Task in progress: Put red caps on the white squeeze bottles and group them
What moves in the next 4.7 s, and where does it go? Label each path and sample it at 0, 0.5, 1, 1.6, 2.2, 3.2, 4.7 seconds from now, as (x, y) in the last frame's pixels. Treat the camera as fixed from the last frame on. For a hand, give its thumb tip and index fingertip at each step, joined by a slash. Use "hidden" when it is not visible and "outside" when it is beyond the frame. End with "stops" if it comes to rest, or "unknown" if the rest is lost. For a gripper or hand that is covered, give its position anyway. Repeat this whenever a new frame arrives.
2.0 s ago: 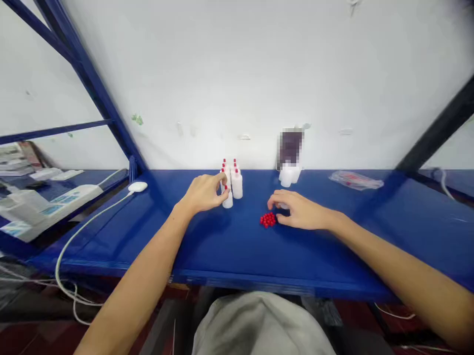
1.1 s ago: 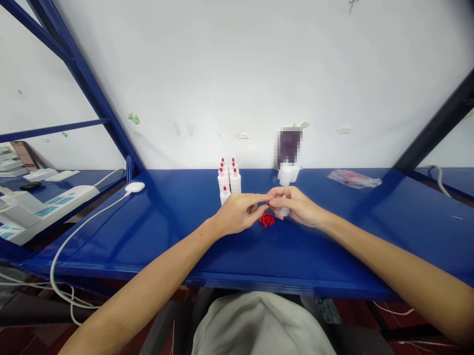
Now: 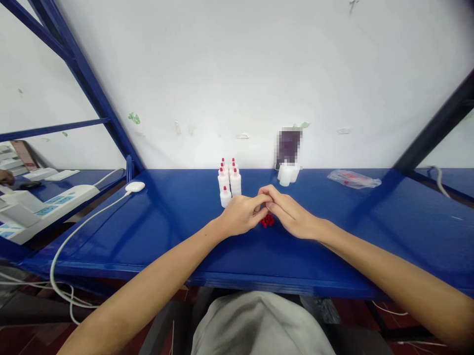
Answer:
white squeeze bottle: (285, 176) (285, 176) (285, 176) (283, 175) (282, 193) (276, 194) (285, 194)
left hand: (266, 209)/(270, 206) (223, 182)/(221, 182) (226, 184)/(221, 187) (228, 177)/(226, 177) (261, 213)/(271, 211) (262, 204)/(264, 203) (223, 174)/(218, 176)
right hand: (268, 202)/(260, 203) (282, 192)/(274, 183) (299, 159)/(298, 158) (287, 165)/(286, 164) (272, 185)/(267, 189) (270, 196)/(266, 197) (274, 182)/(271, 190)

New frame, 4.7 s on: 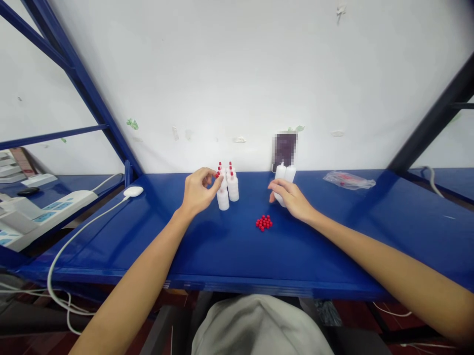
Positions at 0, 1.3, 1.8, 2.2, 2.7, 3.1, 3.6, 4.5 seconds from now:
white squeeze bottle with red cap: (223, 198) (223, 198) (223, 198) (223, 198) (223, 198) (218, 190) (220, 195) (220, 195)
white squeeze bottle: (280, 197) (271, 200) (267, 202) (265, 203) (279, 205) (279, 207) (281, 206) hidden
left hand: (221, 178)/(216, 180) (260, 205)/(262, 203) (262, 206)/(265, 203) (264, 208)/(265, 206) (242, 205)/(238, 203) (236, 202)/(234, 194) (262, 209)/(262, 204) (263, 214)/(267, 208)
right hand: (271, 185)/(269, 192) (265, 196)/(271, 207) (260, 200)/(265, 211) (259, 202)/(262, 211) (268, 211)/(266, 210) (270, 214)/(267, 215) (262, 204)/(263, 208) (264, 210)/(262, 213)

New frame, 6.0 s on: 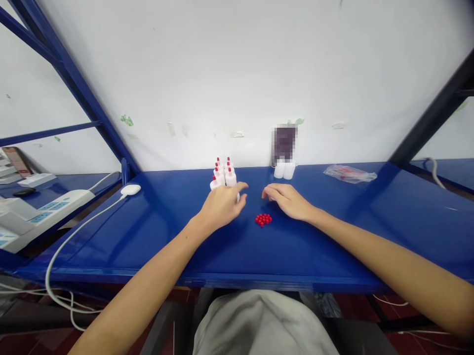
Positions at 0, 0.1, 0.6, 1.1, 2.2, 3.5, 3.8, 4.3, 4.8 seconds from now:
left hand: (244, 197)/(247, 189) (252, 210)/(260, 206) (256, 219)/(259, 218) (260, 205)/(266, 201) (236, 185)/(234, 181) (258, 221)/(257, 220) (260, 203)/(261, 200) (260, 209)/(264, 206) (260, 207)/(265, 204)
right hand: (266, 188)/(264, 200) (267, 187)/(265, 200) (270, 186)/(272, 198) (260, 202)/(261, 208) (261, 194)/(259, 196) (269, 189)/(260, 196) (264, 192)/(263, 207) (265, 202)/(260, 201) (262, 200)/(256, 200)

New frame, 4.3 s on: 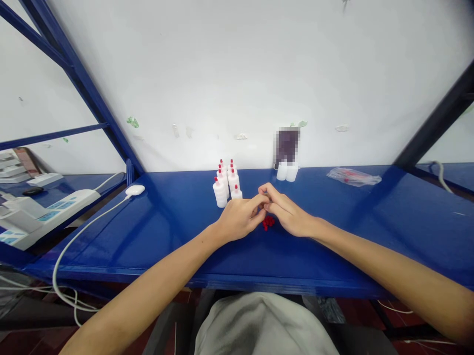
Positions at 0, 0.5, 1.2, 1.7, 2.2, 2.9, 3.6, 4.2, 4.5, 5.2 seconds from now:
white squeeze bottle: (292, 173) (292, 173) (292, 173) (292, 173) (292, 173) (291, 170) (294, 172) (267, 189) (268, 195) (273, 203)
left hand: (263, 211)/(267, 208) (263, 209)/(268, 206) (237, 184)/(238, 183) (237, 184)/(238, 178) (263, 211)/(263, 214) (259, 216)/(264, 214) (261, 217)/(267, 212) (258, 199)/(260, 195) (260, 199)/(261, 194) (264, 211)/(268, 207)
right hand: (268, 205)/(263, 203) (265, 202)/(259, 202) (288, 178)/(284, 177) (301, 172)/(302, 166) (296, 155)/(299, 144) (294, 159)/(295, 149) (296, 163)/(297, 160) (264, 193)/(259, 193) (263, 198)/(262, 200) (260, 201)/(271, 212)

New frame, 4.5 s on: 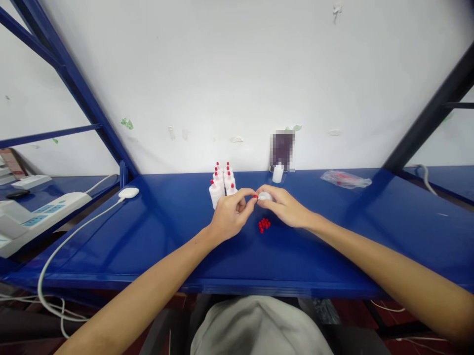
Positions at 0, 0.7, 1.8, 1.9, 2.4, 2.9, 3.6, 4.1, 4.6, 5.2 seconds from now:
white squeeze bottle: (264, 198) (268, 207) (275, 196) (275, 196) (273, 200) hidden hidden (265, 211) (285, 199) hidden
white nozzle lid with red cap: hidden hidden hidden hidden hidden hidden hidden (263, 210) (217, 215) (216, 212)
left hand: (256, 202)/(257, 197) (260, 214)/(264, 210) (232, 184)/(233, 180) (231, 184)/(233, 179) (256, 225)/(260, 222) (259, 210)/(263, 205) (261, 213)/(266, 207) (257, 210)/(259, 206) (215, 214)/(212, 215) (239, 219)/(241, 206)
right hand: (259, 201)/(258, 203) (256, 204)/(267, 215) (271, 186)/(268, 196) (272, 186)/(268, 197) (269, 190)/(269, 200) (262, 204)/(269, 214) (259, 206)/(264, 217) (260, 206)/(262, 214) (262, 201)/(272, 199) (274, 193)/(274, 201)

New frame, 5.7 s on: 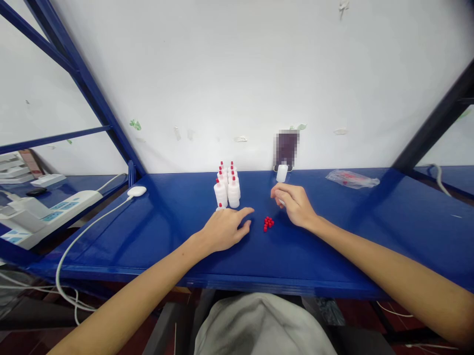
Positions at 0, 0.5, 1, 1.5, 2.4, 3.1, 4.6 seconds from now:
left hand: (248, 222)/(253, 210) (266, 230)/(256, 231) (267, 215)/(266, 217) (270, 218)/(272, 214) (219, 202)/(215, 200) (260, 221)/(257, 218) (265, 211)/(269, 206)
right hand: (276, 191)/(273, 201) (273, 190)/(269, 200) (264, 207)/(268, 217) (267, 210)/(261, 212) (275, 195)/(276, 197) (268, 193)/(266, 206) (265, 203)/(269, 207)

